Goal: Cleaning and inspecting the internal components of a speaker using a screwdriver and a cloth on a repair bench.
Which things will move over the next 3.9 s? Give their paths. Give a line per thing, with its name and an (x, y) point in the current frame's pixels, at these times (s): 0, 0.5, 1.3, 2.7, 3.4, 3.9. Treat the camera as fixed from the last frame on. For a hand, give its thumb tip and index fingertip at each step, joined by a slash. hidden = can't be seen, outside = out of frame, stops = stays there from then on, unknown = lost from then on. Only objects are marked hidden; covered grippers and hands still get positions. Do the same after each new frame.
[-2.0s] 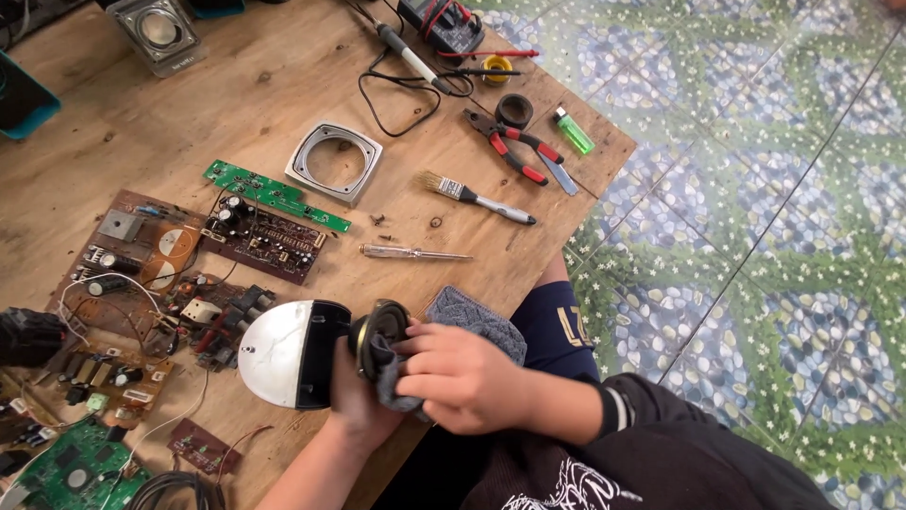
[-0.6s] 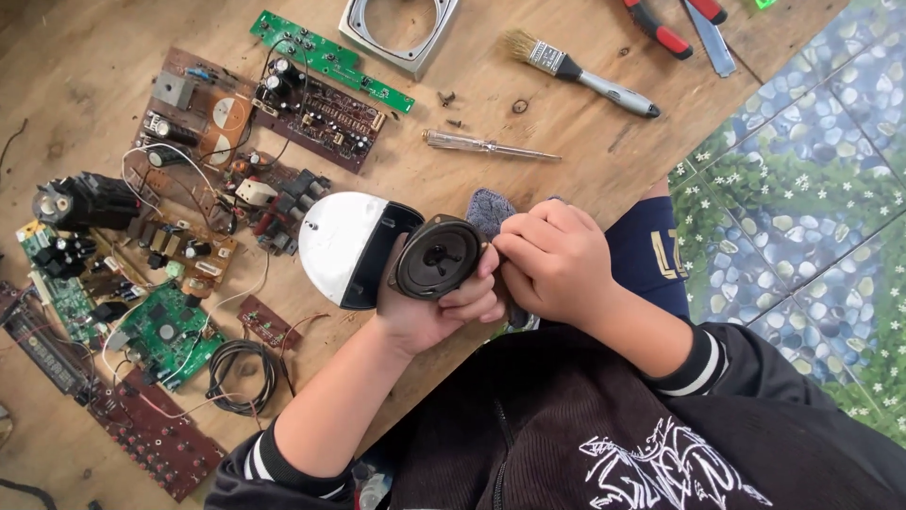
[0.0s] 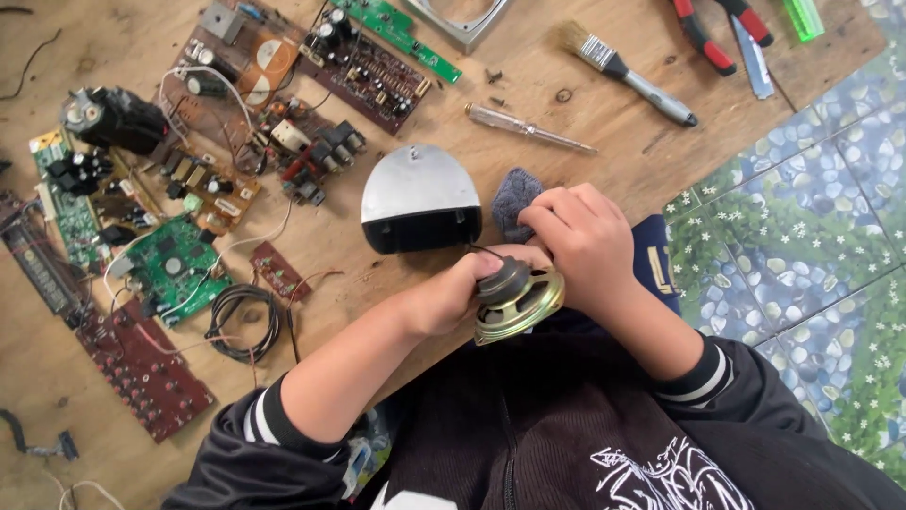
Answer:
silver and black speaker housing: (420, 201) (420, 201) (461, 233) (500, 200) (410, 202) (384, 179)
round speaker driver: (515, 299) (524, 323) (489, 332) (525, 332) (459, 336) (444, 299)
gray cleaning cloth: (518, 205) (523, 214) (584, 342) (562, 312) (519, 319) (542, 289)
left hand: (503, 271)/(561, 274) (512, 299)/(566, 292) (492, 299)/(553, 339) (463, 319)/(493, 256) (340, 233)/(383, 119) (316, 207)/(382, 146)
right hand: (529, 225)/(528, 223) (532, 233)/(532, 224) (487, 274)/(481, 173) (548, 200)/(544, 153) (458, 242)/(459, 178) (523, 177)/(551, 110)

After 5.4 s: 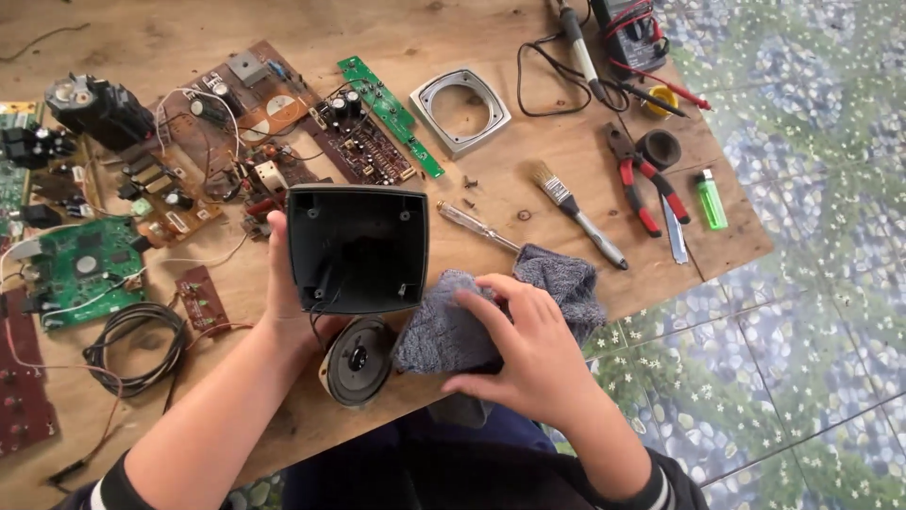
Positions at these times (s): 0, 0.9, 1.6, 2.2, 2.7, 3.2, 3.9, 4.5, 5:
silver and black speaker housing: (357, 248) (388, 251) (388, 258) (391, 254) (397, 249) (409, 244) (396, 259) (392, 253) (399, 264)
gray cleaning cloth: (488, 315) (418, 379) (428, 386) (490, 346) (438, 378) (435, 376) (512, 264) (407, 393) (388, 364)
left hand: (274, 217)/(363, 202) (338, 217)/(383, 200) (359, 223)/(390, 202) (343, 204)/(377, 217) (352, 218)/(389, 221) (361, 217)/(399, 214) (345, 208)/(379, 249) (359, 224)/(397, 235) (365, 222)/(414, 250)
right hand: (443, 388)/(461, 297) (380, 297)/(349, 268) (386, 291)/(383, 299) (552, 348)/(544, 345) (439, 311)/(402, 271) (439, 317)/(406, 313) (553, 290)/(541, 259) (391, 300)/(354, 253) (401, 324)/(389, 346)

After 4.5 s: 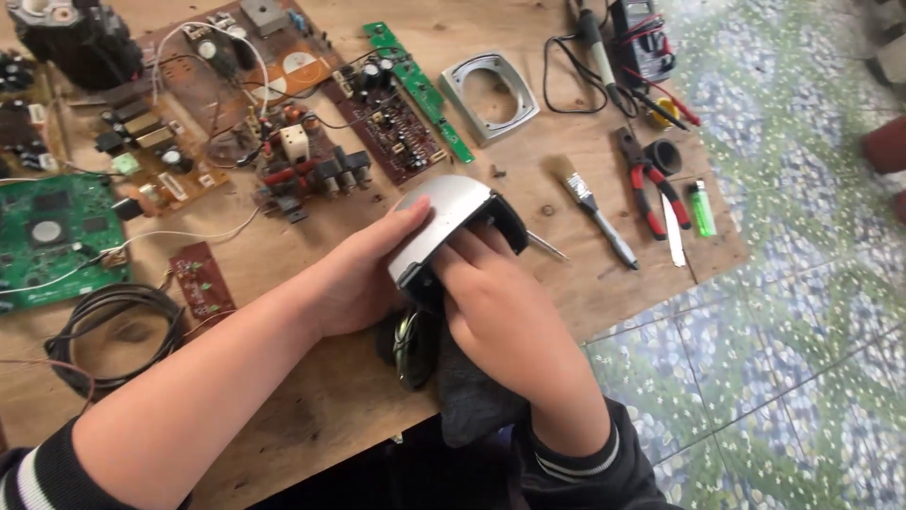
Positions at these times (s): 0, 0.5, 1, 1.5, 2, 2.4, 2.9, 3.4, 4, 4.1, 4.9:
gray cleaning cloth: (476, 390) (460, 360) (486, 416) (494, 363) (608, 307) (499, 389) (503, 393) (520, 328) (498, 378) (500, 383) (503, 369)
left hand: (426, 203)/(453, 219) (429, 202)/(468, 237) (424, 206)/(464, 240) (409, 192)/(448, 228) (414, 209)/(471, 227) (442, 225)/(461, 199) (440, 219)/(458, 193) (422, 201)/(449, 183) (428, 209)/(441, 187) (426, 211)/(442, 188) (434, 230)/(448, 193)
right hand: (454, 289)/(415, 235) (477, 315)/(473, 338) (465, 327)/(449, 294) (524, 322)/(545, 331) (665, 305)/(704, 312) (469, 288)/(448, 258) (466, 289)/(447, 263) (574, 276)/(563, 223) (476, 277)/(439, 221) (462, 273)/(436, 231) (475, 270)/(426, 258)

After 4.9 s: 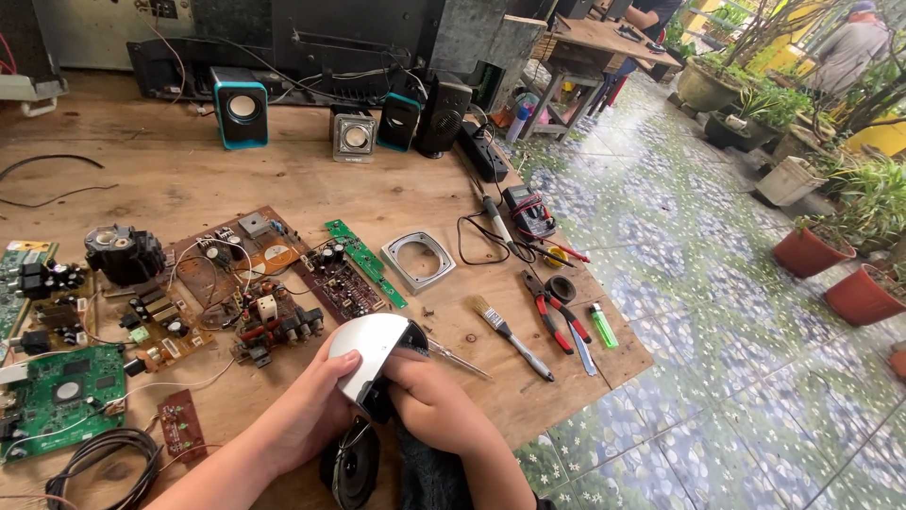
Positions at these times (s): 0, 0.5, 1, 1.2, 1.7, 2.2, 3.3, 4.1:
silver and black speaker housing: (375, 358) (380, 363) (363, 351) (350, 344) (355, 343) (357, 343) (348, 346) (358, 346)
round speaker driver: (353, 465) (352, 465) (351, 453) (348, 450) (345, 445) (345, 447) (340, 443) (351, 453)
gray cleaning cloth: (429, 470) (421, 449) (551, 431) (555, 423) (409, 406) (403, 417) (412, 413) (412, 413)
clear-handled screwdriver: (456, 360) (456, 360) (456, 360) (456, 360) (456, 360) (456, 360) (433, 337) (431, 344)
left hand: (360, 355)/(376, 329) (357, 352)/(379, 330) (318, 327)/(351, 332) (302, 326)/(347, 328) (303, 328)/(340, 339) (306, 328)/(343, 336) (301, 320)/(350, 328) (309, 328)/(341, 337)
right hand: (392, 382)/(356, 377) (414, 395)/(423, 408) (639, 364)/(666, 370) (653, 360)/(665, 400) (429, 408)/(415, 404) (425, 438)/(414, 426) (446, 348)/(455, 344) (361, 478)/(355, 446)

